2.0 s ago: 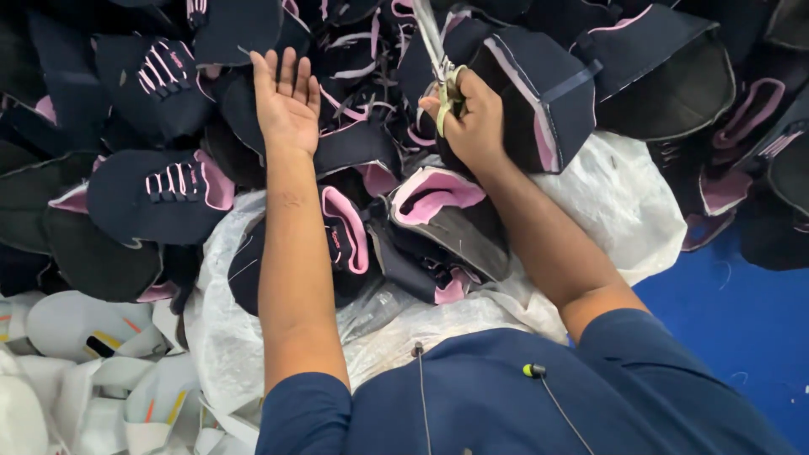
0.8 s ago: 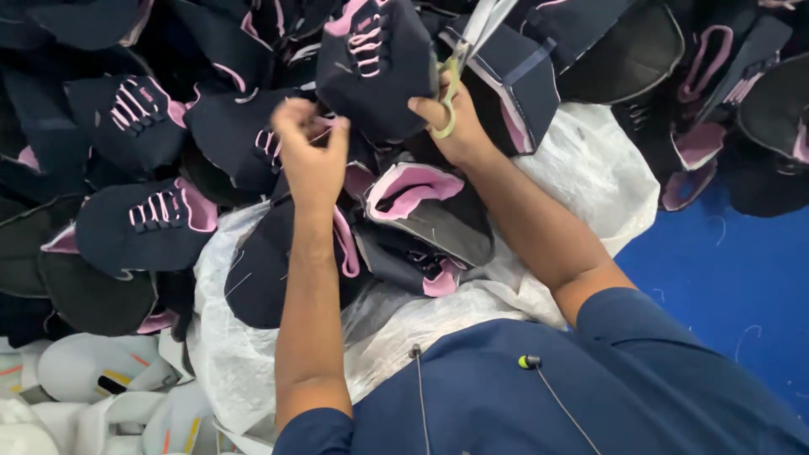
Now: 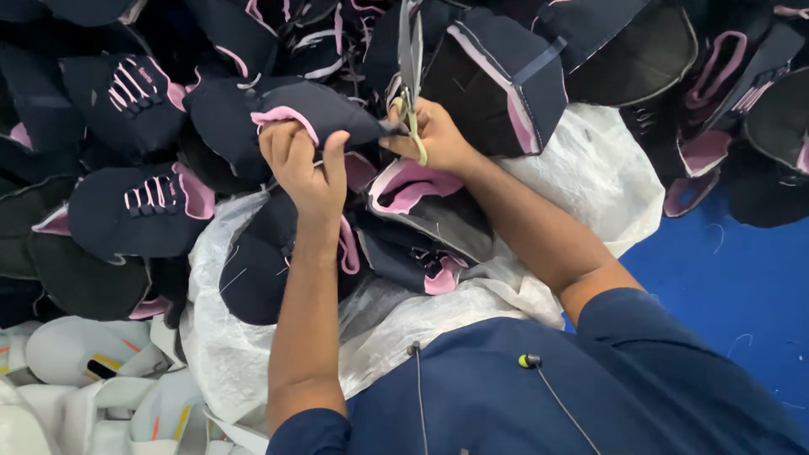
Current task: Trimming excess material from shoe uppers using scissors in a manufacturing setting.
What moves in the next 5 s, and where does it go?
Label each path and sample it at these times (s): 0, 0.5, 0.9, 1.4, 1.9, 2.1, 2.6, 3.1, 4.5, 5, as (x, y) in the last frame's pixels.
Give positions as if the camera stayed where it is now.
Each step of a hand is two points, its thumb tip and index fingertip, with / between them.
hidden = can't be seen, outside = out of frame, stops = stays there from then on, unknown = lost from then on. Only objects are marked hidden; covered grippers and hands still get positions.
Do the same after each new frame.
scissors with yellowish handles: (408, 91) (389, 91) (385, 138) (394, 215) (385, 219) (386, 224) (388, 219) (389, 219) (383, 196) (380, 202)
navy shoe upper with pink laces: (316, 114) (287, 98) (259, 118) (278, 139) (280, 147) (281, 150) (287, 152) (307, 166) (297, 151) (289, 149)
left hand: (351, 133)/(322, 133) (289, 97)/(239, 77) (240, 112)/(195, 88) (255, 134)/(217, 104) (261, 145)/(220, 108) (256, 146)/(219, 110) (265, 142)/(230, 109) (278, 148)/(270, 132) (266, 130)/(254, 119) (258, 124)/(247, 117)
right hand: (385, 150)/(393, 129) (362, 148)/(371, 132) (384, 204)/(372, 178) (418, 266)/(405, 253) (412, 278)/(392, 262) (411, 278)/(403, 271) (406, 275)/(404, 263) (407, 273)/(397, 256) (387, 249)/(401, 248) (383, 256)/(400, 253)

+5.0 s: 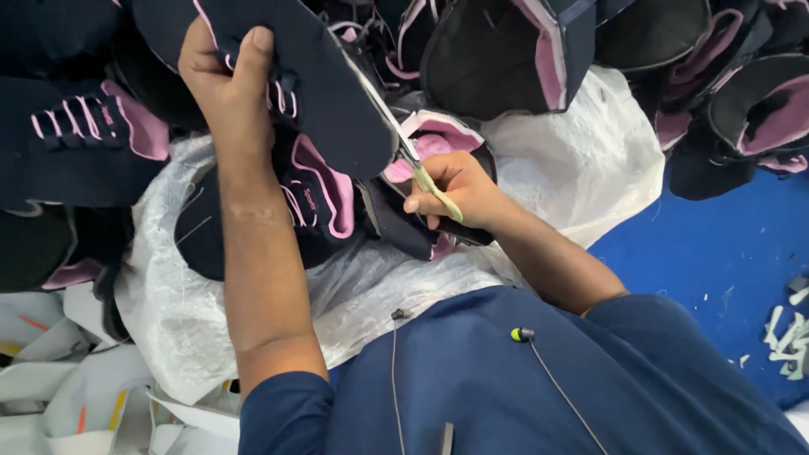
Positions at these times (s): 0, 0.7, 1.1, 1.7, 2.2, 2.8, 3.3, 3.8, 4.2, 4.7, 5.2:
scissors with yellowish handles: (407, 150) (472, 47) (504, 28) (501, 29) (500, 38) (495, 44) (461, 74) (441, 79) (413, 117) (418, 110) (447, 87)
navy shoe upper with pink laces: (303, 73) (363, 49) (408, 15) (411, 23) (408, 29) (403, 30) (400, 39) (292, 26) (300, 39) (309, 35) (320, 38)
white woven plastic sack: (369, 281) (369, 281) (387, 285) (416, 291) (408, 292) (402, 311) stops
left hand: (268, 33)/(252, 21) (352, 119)/(301, 103) (451, 316)/(447, 289) outside/(515, 453) (491, 423)/(570, 374) (535, 350)/(571, 269) (391, 36)/outside (289, 41)/outside (275, 42)/outside (287, 37)/outside (304, 42)/outside
right hand: (410, 211)/(422, 208) (425, 112)/(426, 91) (460, 75)/(456, 63) (461, 80)/(455, 75) (463, 90)/(453, 77) (458, 92)/(451, 86) (432, 119)/(435, 88) (430, 133)/(420, 124) (424, 171)/(407, 147) (431, 170)/(412, 151) (438, 146)/(438, 140)

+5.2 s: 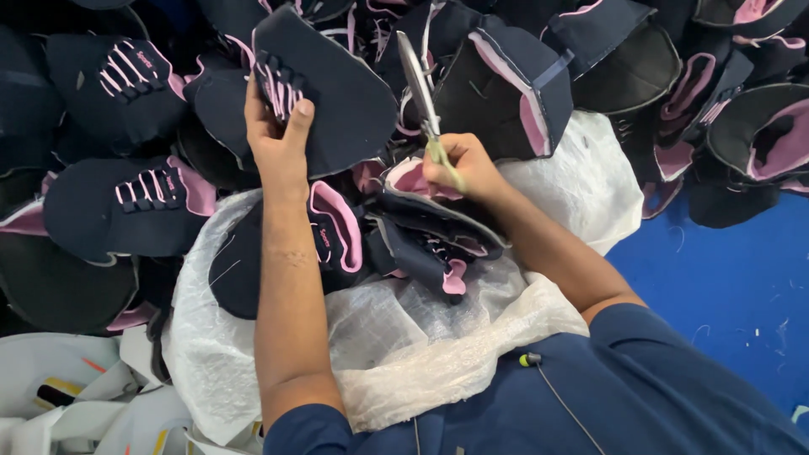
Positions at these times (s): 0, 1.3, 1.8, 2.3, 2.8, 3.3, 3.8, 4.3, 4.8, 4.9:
scissors with yellowish handles: (430, 126) (437, 133) (438, 131) (430, 129) (404, 147) (419, 131) (426, 129) (423, 130) (418, 138) (424, 134)
navy shoe upper with pink laces: (322, 99) (346, 105) (336, 99) (289, 92) (305, 110) (314, 91) (311, 83) (325, 84) (318, 77) (324, 84)
left hand: (308, 103)/(263, 69) (341, 116)/(281, 61) (319, 108)/(276, 67) (264, 105)/(274, 91) (295, 124)/(292, 106) (339, 134)/(312, 116) (333, 131)/(310, 120) (360, 137)/(333, 129) (354, 139)/(338, 135) (363, 141)/(345, 139)
right hand: (426, 175)/(429, 171) (445, 185)/(449, 175) (439, 182)/(440, 176) (428, 179)/(427, 178) (411, 202)/(406, 195) (429, 187)/(411, 186) (429, 171)/(423, 182) (415, 175)/(416, 183) (422, 194)/(411, 186) (420, 190)/(412, 186)

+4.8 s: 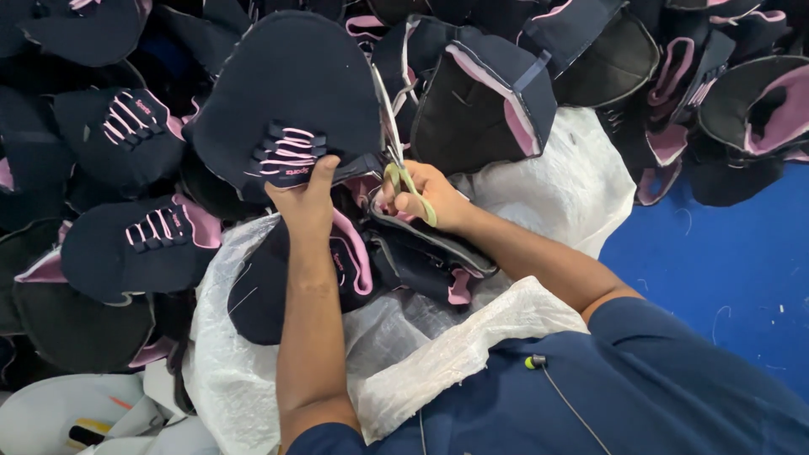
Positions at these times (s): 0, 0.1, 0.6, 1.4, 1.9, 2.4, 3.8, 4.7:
scissors with yellowish handles: (393, 149) (399, 144) (404, 149) (399, 154) (403, 145) (395, 165) (483, 91) (490, 106)
navy shoe upper with pink laces: (291, 101) (298, 106) (271, 105) (299, 106) (308, 108) (266, 102) (390, 166) (391, 183)
left hand: (333, 156)/(317, 154) (341, 158)/(324, 157) (319, 152)/(304, 151) (347, 156)/(329, 157) (353, 155)/(336, 154) (313, 145)/(302, 143) (362, 173)/(356, 146) (330, 171)/(319, 117)
right hand: (401, 203)/(393, 196) (400, 199)/(394, 196) (400, 189)/(400, 195) (391, 200)/(397, 203) (393, 185)/(395, 194) (397, 214)/(402, 198) (456, 156)/(420, 139) (468, 177)/(443, 150)

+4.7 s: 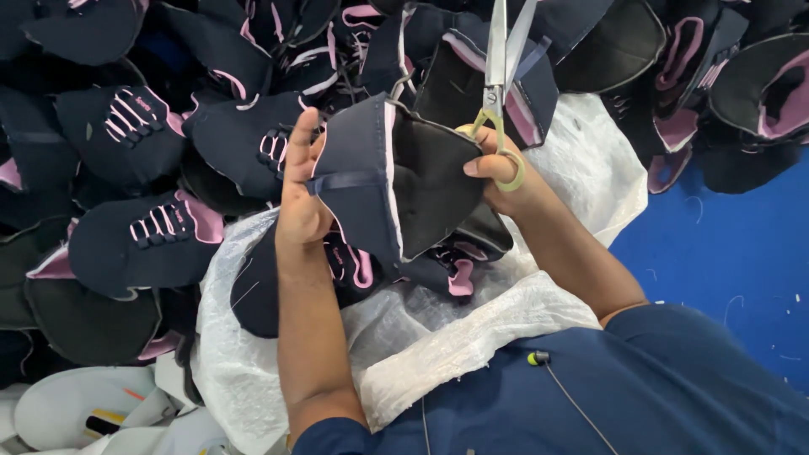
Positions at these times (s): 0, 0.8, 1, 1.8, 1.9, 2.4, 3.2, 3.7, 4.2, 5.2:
scissors with yellowish handles: (493, 97) (446, 139) (455, 136) (442, 146) (445, 147) (442, 147) (432, 148) (439, 149) (433, 152) (416, 172)
navy shoe upper with pink laces: (392, 179) (372, 215) (376, 205) (368, 192) (370, 190) (358, 203) (379, 203) (389, 202) (388, 202) (365, 218)
left hand: (329, 168)/(318, 112) (334, 177)/(327, 163) (348, 164)/(349, 134) (323, 149)/(332, 119) (314, 155)/(328, 117) (288, 169)/(317, 128) (321, 166)/(338, 130) (342, 162)/(349, 131) (344, 159)/(344, 128) (333, 193)/(310, 151)
right hand: (471, 172)/(445, 144) (435, 188)/(437, 169) (437, 181)/(442, 160) (442, 186)/(467, 144) (459, 178)/(473, 140) (463, 174)/(466, 152) (469, 167)/(465, 149) (461, 167)/(472, 155) (448, 172)/(464, 161) (420, 209)/(432, 192)

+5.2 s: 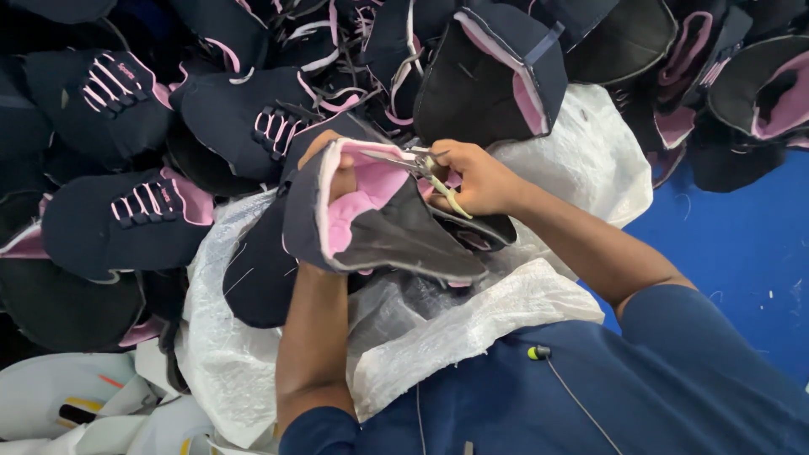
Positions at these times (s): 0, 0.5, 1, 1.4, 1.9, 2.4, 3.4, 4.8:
scissors with yellowish handles: (423, 164) (430, 157) (420, 162) (412, 156) (412, 163) (412, 169) (416, 145) (410, 63)
navy shoe upper with pink laces: (369, 210) (346, 201) (342, 194) (345, 186) (350, 143) (319, 107) (285, 107) (424, 159)
left hand: (337, 184)/(314, 139) (335, 165)/(322, 153) (334, 159)/(327, 149) (323, 152)/(300, 141) (301, 144)/(280, 121) (324, 147)/(311, 120) (306, 132)/(315, 108) (378, 145)/(343, 100)
right hand: (427, 202)/(439, 186) (424, 193)/(455, 173) (420, 190)/(451, 176) (418, 193)/(437, 171) (425, 185)/(437, 170) (410, 202)/(430, 187) (411, 188)/(424, 178) (405, 169)/(403, 155)

